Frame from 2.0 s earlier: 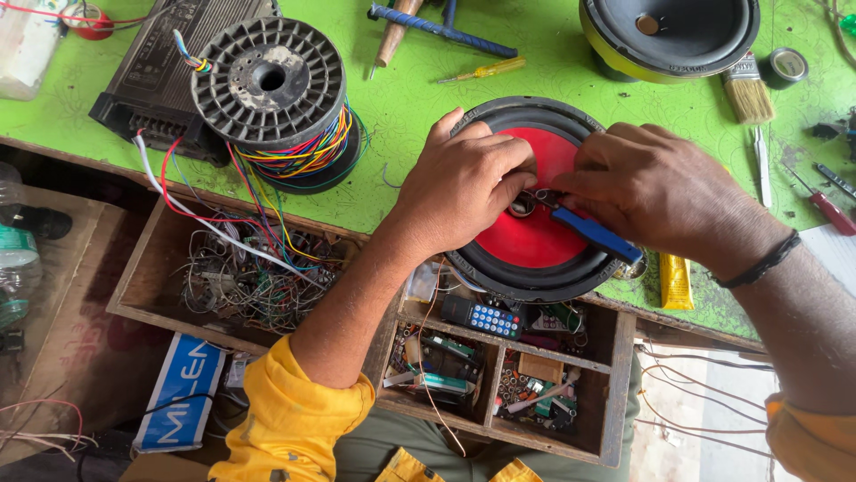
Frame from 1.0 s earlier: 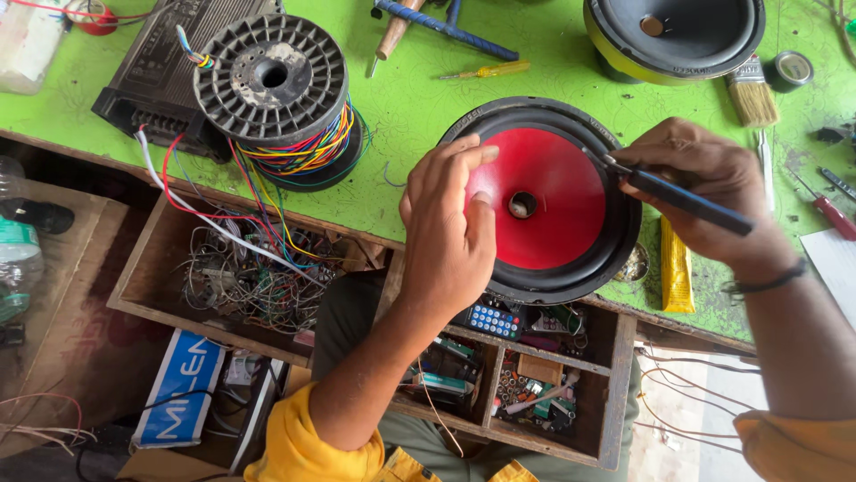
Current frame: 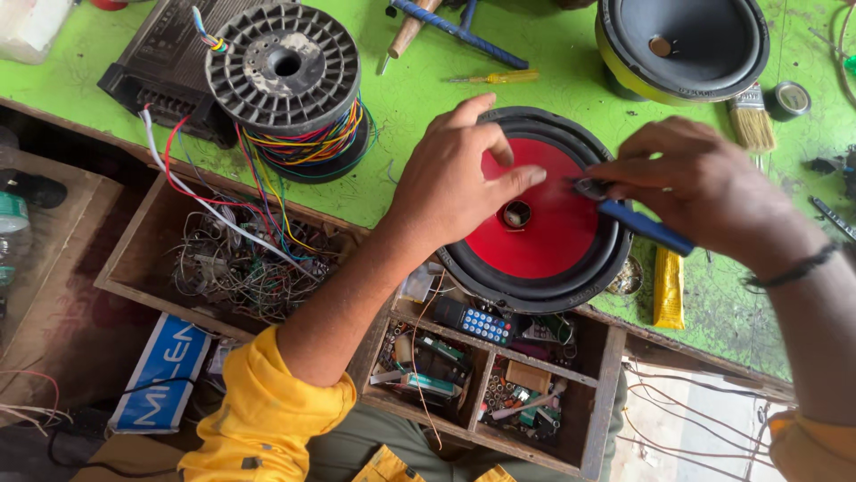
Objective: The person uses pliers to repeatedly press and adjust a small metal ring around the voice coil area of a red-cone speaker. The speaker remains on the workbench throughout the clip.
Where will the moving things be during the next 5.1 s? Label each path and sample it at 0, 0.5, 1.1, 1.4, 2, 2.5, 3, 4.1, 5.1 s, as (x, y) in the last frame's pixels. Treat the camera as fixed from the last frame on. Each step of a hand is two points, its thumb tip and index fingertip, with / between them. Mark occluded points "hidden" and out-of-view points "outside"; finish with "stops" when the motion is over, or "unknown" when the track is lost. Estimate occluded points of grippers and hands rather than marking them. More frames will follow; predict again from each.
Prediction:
blue-handled cutting pliers: (631, 220) (584, 229) (573, 240) (563, 241) (564, 233) (565, 240) (578, 223) (565, 226) (578, 218)
red-cone speaker: (527, 210) (525, 215) (521, 232) stops
left hand: (537, 177)/(499, 165) (514, 184)/(501, 178) (521, 183)/(514, 176) stops
right hand: (609, 195)/(592, 170) (580, 219)/(544, 194) (564, 227)/(536, 210) (551, 224)/(532, 202) (554, 220)/(531, 198) (557, 223)/(539, 201) (568, 211)/(548, 187) (562, 215)/(537, 184) (572, 196)/(551, 165)

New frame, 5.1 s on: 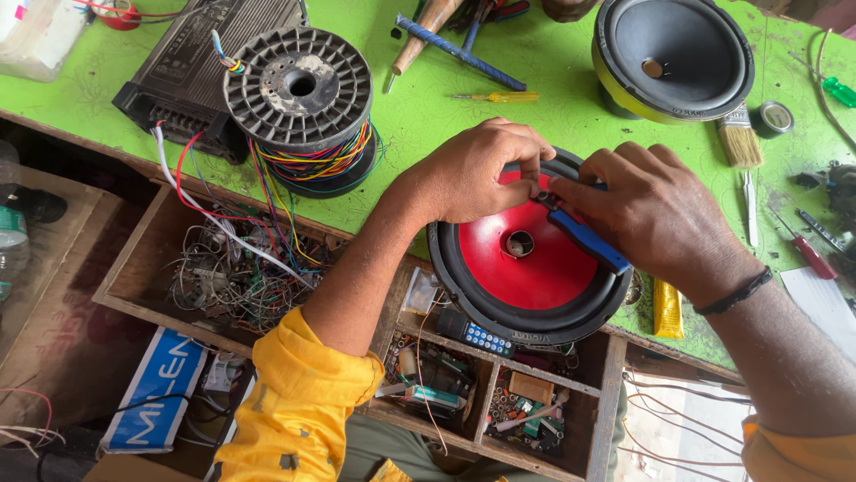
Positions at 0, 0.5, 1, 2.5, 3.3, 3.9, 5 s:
blue-handled cutting pliers: (580, 233) (638, 199) (587, 354) (559, 257) (560, 249) (568, 234) (576, 225)
red-cone speaker: (527, 242) (534, 244) (508, 231) stops
left hand: (527, 195)/(520, 189) (476, 203)/(465, 168) (546, 156)/(529, 144) (530, 178)/(519, 174) stops
right hand: (575, 212)/(554, 182) (627, 188)/(629, 161) (570, 324)/(576, 302) (556, 240)/(545, 213) (557, 237)/(540, 210) (563, 221)/(547, 194) (575, 213)/(556, 180)

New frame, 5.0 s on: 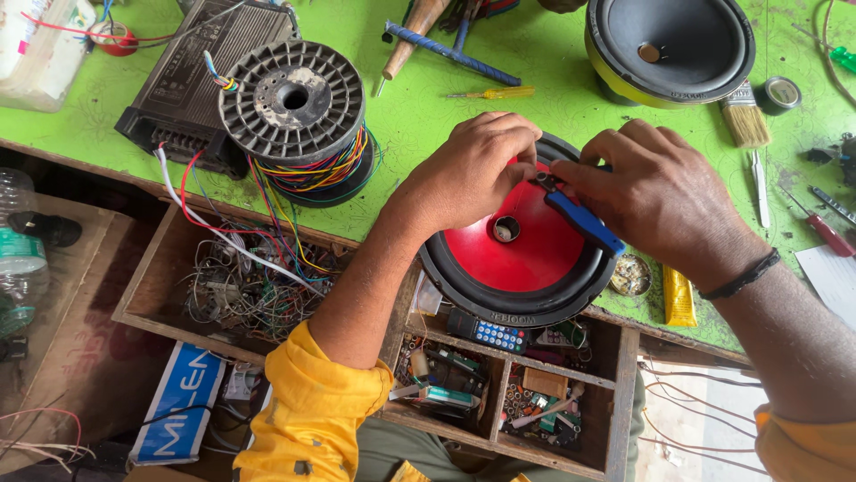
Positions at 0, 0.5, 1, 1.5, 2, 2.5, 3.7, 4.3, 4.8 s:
blue-handled cutting pliers: (578, 216) (680, 239) hidden hidden hidden hidden (686, 334) (582, 262) (571, 261)
left hand: (529, 172)/(519, 162) (496, 152)/(485, 134) (505, 219)/(497, 211) (493, 214)/(472, 213) (494, 196)/(481, 206) (495, 200)/(483, 199) (535, 211)/(501, 211) (494, 209)/(491, 199) (502, 203)/(495, 200)
right hand: (575, 203)/(554, 171) (665, 207)/(668, 186) (723, 357)/(723, 353) (653, 374)/(657, 369) (642, 375)/(649, 364) (641, 341)/(646, 311) (666, 306)/(653, 269) (567, 248)/(539, 220) (565, 247)/(532, 218)

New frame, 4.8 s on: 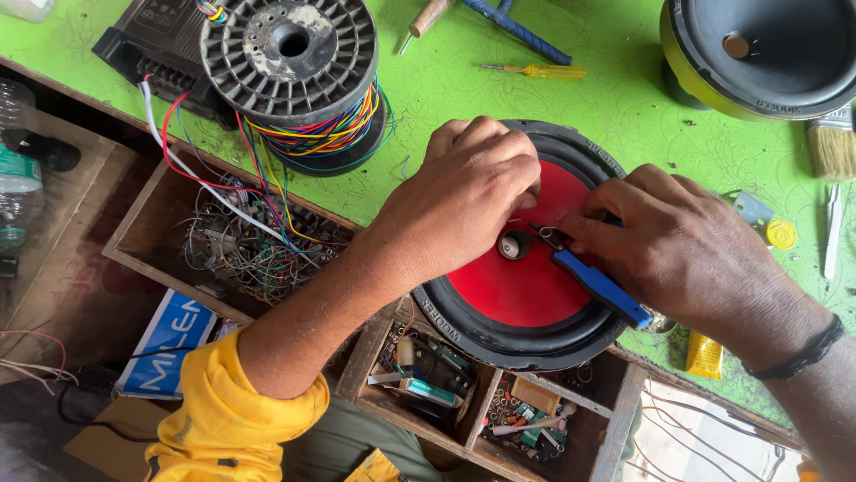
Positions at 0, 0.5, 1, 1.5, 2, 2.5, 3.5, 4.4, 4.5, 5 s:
blue-handled cutting pliers: (593, 280) (581, 288) (585, 284) (593, 266) (600, 258) (594, 265) (613, 237) (602, 268) (608, 257) (603, 276)
red-cone speaker: (520, 244) (523, 244) (523, 244) (525, 244) (527, 243) (528, 242) (526, 244) (524, 261) stops
left hand: (525, 201)/(518, 197) (544, 201)/(527, 191) (551, 195)/(535, 182) (554, 191)/(538, 183) (546, 184)/(539, 179) (539, 189)/(538, 183) (527, 190)/(527, 182) (538, 213)/(547, 192) stops
right hand: (588, 262)/(557, 223) (596, 274)/(572, 232) (595, 270)/(577, 234) (599, 244)/(585, 209) (609, 237)/(597, 199) (612, 249)/(584, 210) (598, 231)/(561, 205) (601, 252)/(557, 225) (609, 244)/(566, 209) (603, 256)/(566, 226)

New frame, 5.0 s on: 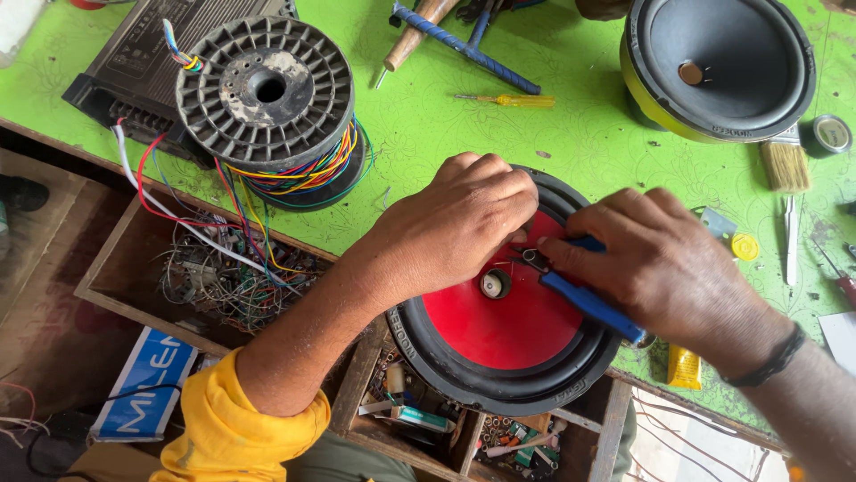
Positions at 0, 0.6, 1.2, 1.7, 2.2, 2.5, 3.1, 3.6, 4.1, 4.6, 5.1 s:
blue-handled cutting pliers: (580, 295) (585, 282) (573, 323) (587, 290) (760, 419) (760, 379) (768, 366) (775, 355) (772, 362) (767, 365) (760, 363)
red-cone speaker: (504, 288) (504, 288) (505, 288) (506, 288) (520, 282) (527, 284) (549, 288) (545, 283) (542, 284) (540, 296) (540, 296)
left hand: (520, 238)/(522, 218) (511, 229)/(520, 217) (521, 234)/(517, 223) (521, 234)/(519, 223) (512, 227)/(507, 225) (479, 215)/(469, 197) (471, 289)/(494, 246) (509, 269)/(502, 264) (517, 233)/(510, 227) (506, 278)/(501, 265) (534, 248)/(523, 243)
right hand: (580, 275)/(543, 248) (588, 267)/(548, 232) (583, 303)/(539, 268) (614, 270)/(564, 232) (759, 413)/(757, 383) (770, 405)/(749, 373) (734, 390)/(712, 381) (762, 374)/(738, 354) (754, 379)/(725, 363) (753, 379)/(719, 369) (743, 380)/(716, 368)

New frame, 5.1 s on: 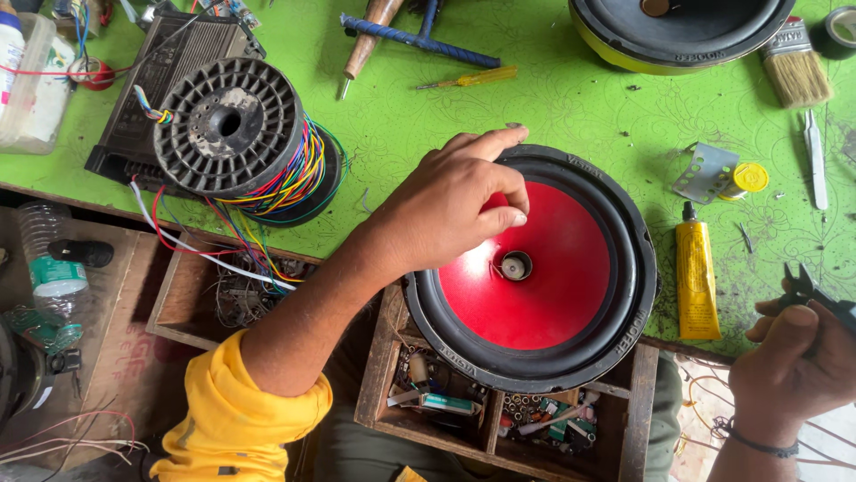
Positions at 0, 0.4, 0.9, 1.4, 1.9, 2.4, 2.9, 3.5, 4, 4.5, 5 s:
blue-handled cutting pliers: (819, 303) (812, 299) (806, 289) (747, 310) (751, 309) (631, 307) (603, 288) (591, 290) (587, 301) (586, 301) (586, 276)
red-cone speaker: (527, 266) (527, 266) (527, 266) (527, 266) (527, 266) (537, 266) (543, 271) stops
left hand: (518, 220)/(508, 217) (519, 205)/(505, 208) (533, 184)/(526, 164) (500, 266)/(482, 254) (478, 222)/(463, 215) (513, 213)/(503, 205) (538, 202)/(527, 196) stops
right hand: (799, 325)/(769, 317) (794, 319)/(766, 315) (784, 299)/(769, 292) (765, 299)/(776, 277) (770, 311)/(777, 290) (616, 288)/(577, 253) (594, 281)/(556, 238) (592, 274)/(555, 238) (600, 278)/(557, 246) (596, 277)/(556, 245) (591, 249)/(559, 217)

